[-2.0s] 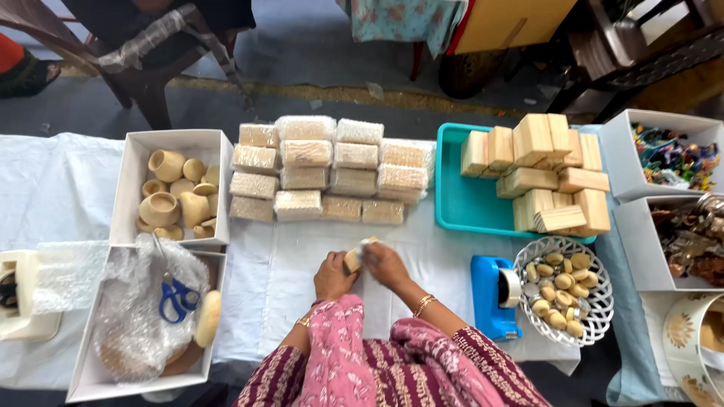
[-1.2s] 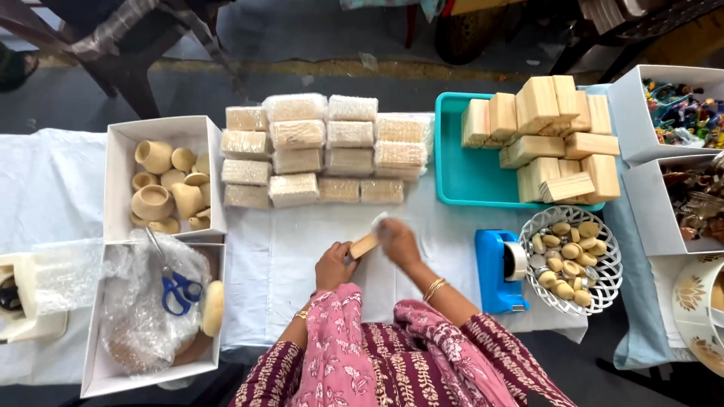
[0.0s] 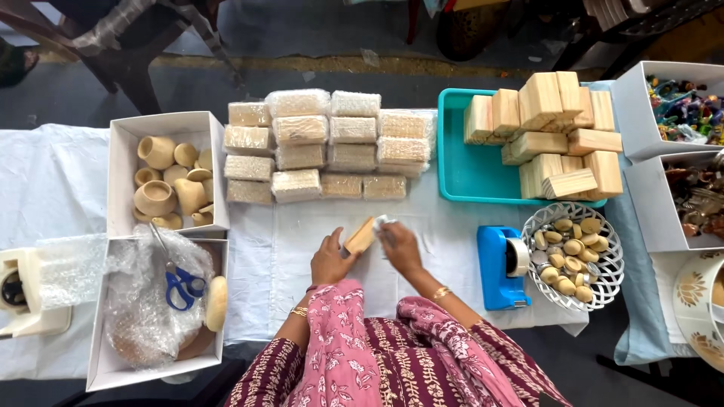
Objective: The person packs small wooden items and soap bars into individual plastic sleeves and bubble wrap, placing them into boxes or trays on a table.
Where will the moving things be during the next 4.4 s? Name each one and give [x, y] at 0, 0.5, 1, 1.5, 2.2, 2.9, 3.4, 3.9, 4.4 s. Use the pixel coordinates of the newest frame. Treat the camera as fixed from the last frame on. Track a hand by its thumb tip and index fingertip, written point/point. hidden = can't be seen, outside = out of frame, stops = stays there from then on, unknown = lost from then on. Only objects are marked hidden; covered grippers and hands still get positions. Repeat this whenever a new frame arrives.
small wooden box with swivel lid: [361, 236] [354, 246] [349, 242] [360, 232] [352, 240] [356, 249] [357, 241] [383, 240] [381, 241]
small white wiping cloth: [382, 224] [364, 224] [367, 213] [340, 235] [365, 216] [517, 171] [498, 209] stops
left hand: [362, 254]/[343, 236] [358, 260]/[346, 240] [352, 255]/[341, 245] [348, 251]/[341, 240] [351, 254]/[342, 242] [351, 259]/[345, 260] [351, 248]/[352, 264] [373, 263]/[370, 225] [364, 227]/[359, 225]
right hand: [380, 234]/[382, 226] [361, 240]/[361, 232] [369, 225]/[369, 216] [345, 247]/[343, 242] [363, 235]/[361, 226] [514, 184]/[512, 176] [413, 238]/[413, 205] [392, 258]/[388, 217] [391, 259]/[399, 217]

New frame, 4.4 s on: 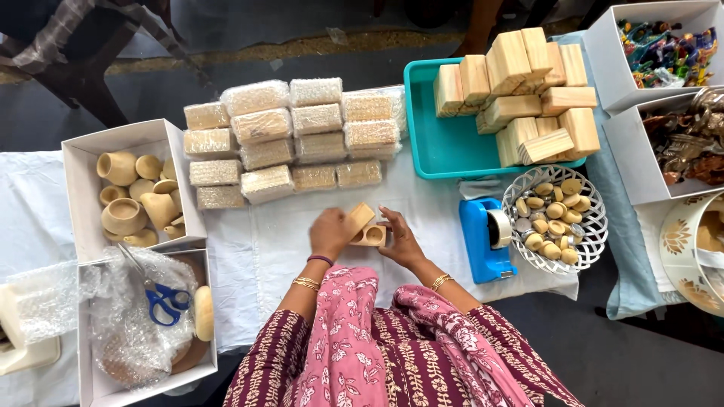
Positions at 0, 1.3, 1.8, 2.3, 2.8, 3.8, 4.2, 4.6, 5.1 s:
small wooden box with swivel lid: [366, 232] [361, 235] [356, 238] [359, 236] [345, 238] [356, 239] stops
small round metal cup: hidden hidden hidden [517, 207] [381, 226] [354, 237] stops
small round metal cup: hidden hidden hidden [517, 206] [389, 225] [375, 231] stops
left hand: [348, 220]/[343, 218] [351, 267]/[334, 232] [321, 266]/[307, 241] [327, 262]/[317, 246] [376, 240]/[376, 232] [336, 241]/[326, 229] [324, 246]/[314, 234] [325, 246]/[317, 234] [327, 248]/[319, 238]
right hand: [379, 248]/[381, 206] [385, 247]/[382, 205] [517, 217]/[517, 198] [517, 213]/[516, 198] [389, 231]/[388, 223] [378, 234]/[378, 229] [383, 241]/[378, 238] [371, 250]/[370, 229] [367, 253]/[372, 226]

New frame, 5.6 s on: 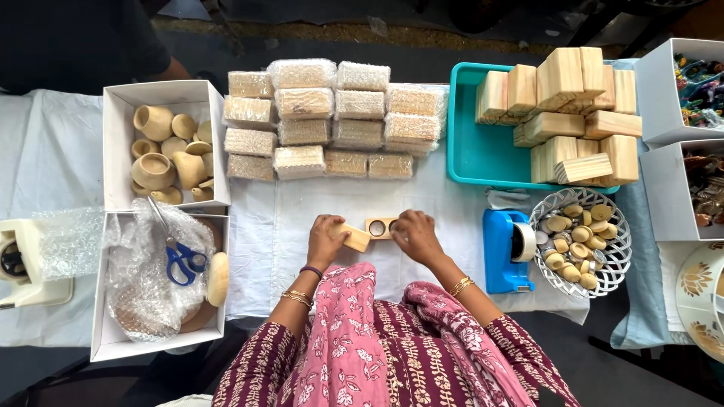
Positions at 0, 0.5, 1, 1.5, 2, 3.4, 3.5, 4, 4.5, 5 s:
small wooden box with swivel lid: [376, 231] [377, 230] [377, 230] [378, 233] [379, 232] [397, 231] [390, 230] [376, 233] stops
bubble wrap sheet: [68, 244] [68, 244] [68, 244] [68, 244] [68, 244] [68, 244] [68, 244] [68, 244] [68, 244] [112, 223]
left hand: [348, 233]/[342, 221] [348, 233]/[342, 222] [347, 236]/[341, 225] [349, 235]/[342, 224] [348, 235]/[343, 224] [394, 252]/[406, 210] [382, 245]/[385, 211] [342, 229]/[327, 205] [121, 251]/[78, 244] [82, 240]/[85, 246]
right hand: [393, 235]/[397, 230] [397, 242]/[399, 220] [393, 236]/[398, 222] [390, 245]/[403, 223] [396, 246]/[400, 241] [398, 244]/[404, 211] [399, 245]/[399, 218] [380, 248]/[389, 207] [312, 257]/[311, 243] [215, 294]/[207, 280]

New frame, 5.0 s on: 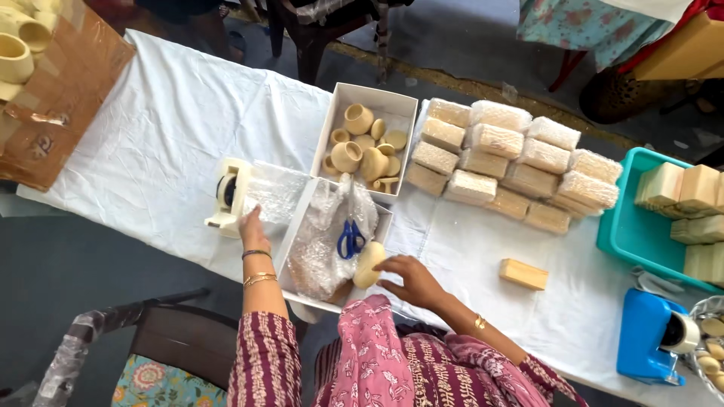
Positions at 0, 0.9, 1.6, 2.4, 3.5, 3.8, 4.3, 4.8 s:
bubble wrap sheet: [275, 196] [502, 243] [544, 269] [517, 250] [444, 280] [463, 290] [476, 262] [393, 277]
narrow strip of bubble wrap: hidden hidden hidden hidden hidden hidden [424, 262] [353, 317]
left hand: [256, 202]/[249, 208] [499, 293]/[512, 266] [533, 264]/[524, 237] [445, 224]/[453, 226] [458, 285]/[449, 285] [456, 285]/[458, 281] [345, 251]/[349, 244] [377, 319]/[344, 281]
right hand: [379, 285]/[375, 270] [524, 291]/[511, 256] [564, 279]/[556, 274] [601, 263]/[610, 260] [462, 286]/[456, 276] [468, 277]/[460, 274] [533, 245]/[519, 242] [404, 236]/[394, 228]

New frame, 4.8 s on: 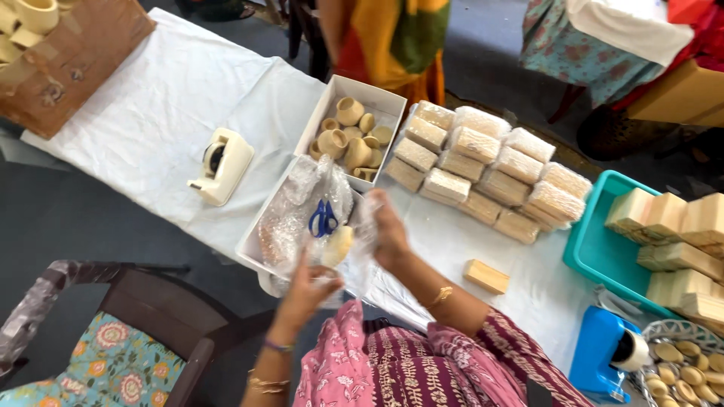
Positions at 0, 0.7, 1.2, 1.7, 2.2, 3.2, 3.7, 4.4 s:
small wooden box with swivel lid: [485, 276] [485, 276] [485, 276] [485, 276] [481, 272] [466, 246] [482, 251] [481, 265]
bubble wrap sheet: [362, 243] [363, 287] [491, 284] [459, 270] [455, 206] [445, 264] [450, 251] [453, 270]
narrow strip of bubble wrap: [317, 271] [203, 195] [299, 200] [295, 210] hidden hidden hidden hidden
left hand: [341, 280]/[316, 242] [246, 204]/[246, 210] [296, 216]/[290, 214] [441, 256]/[446, 253] [439, 194]/[428, 186] [422, 324]/[442, 311] [450, 290]/[463, 264] [450, 254]/[459, 238]
right hand: [379, 205]/[371, 197] [391, 306]/[382, 296] [502, 297]/[502, 289] [483, 286]/[484, 270] [477, 296]/[496, 265] [462, 262]/[473, 252] [479, 267]/[494, 254] [477, 280]/[486, 266]

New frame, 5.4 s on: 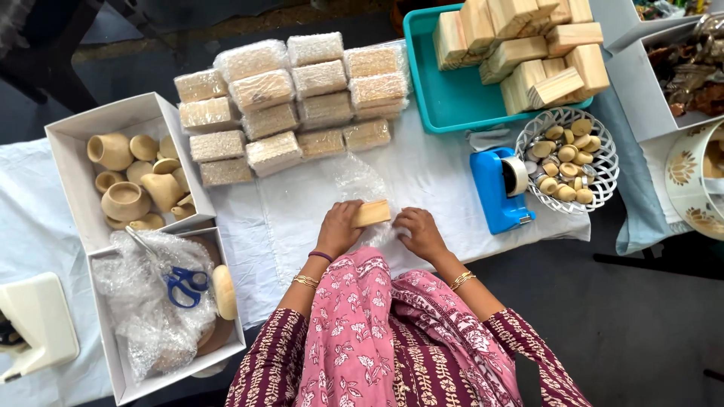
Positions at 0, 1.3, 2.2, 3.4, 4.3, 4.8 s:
piece of clear tape: hidden hidden hidden hidden [524, 217] [515, 231]
left hand: [364, 228]/[361, 201] [369, 253]/[368, 224] [364, 222]/[361, 217] [376, 236]/[376, 214] stops
right hand: [399, 239]/[394, 219] [397, 224]/[402, 224] [386, 231]/[389, 214] [528, 197]/[530, 197] [530, 219]/[529, 219] [521, 234]/[521, 236]

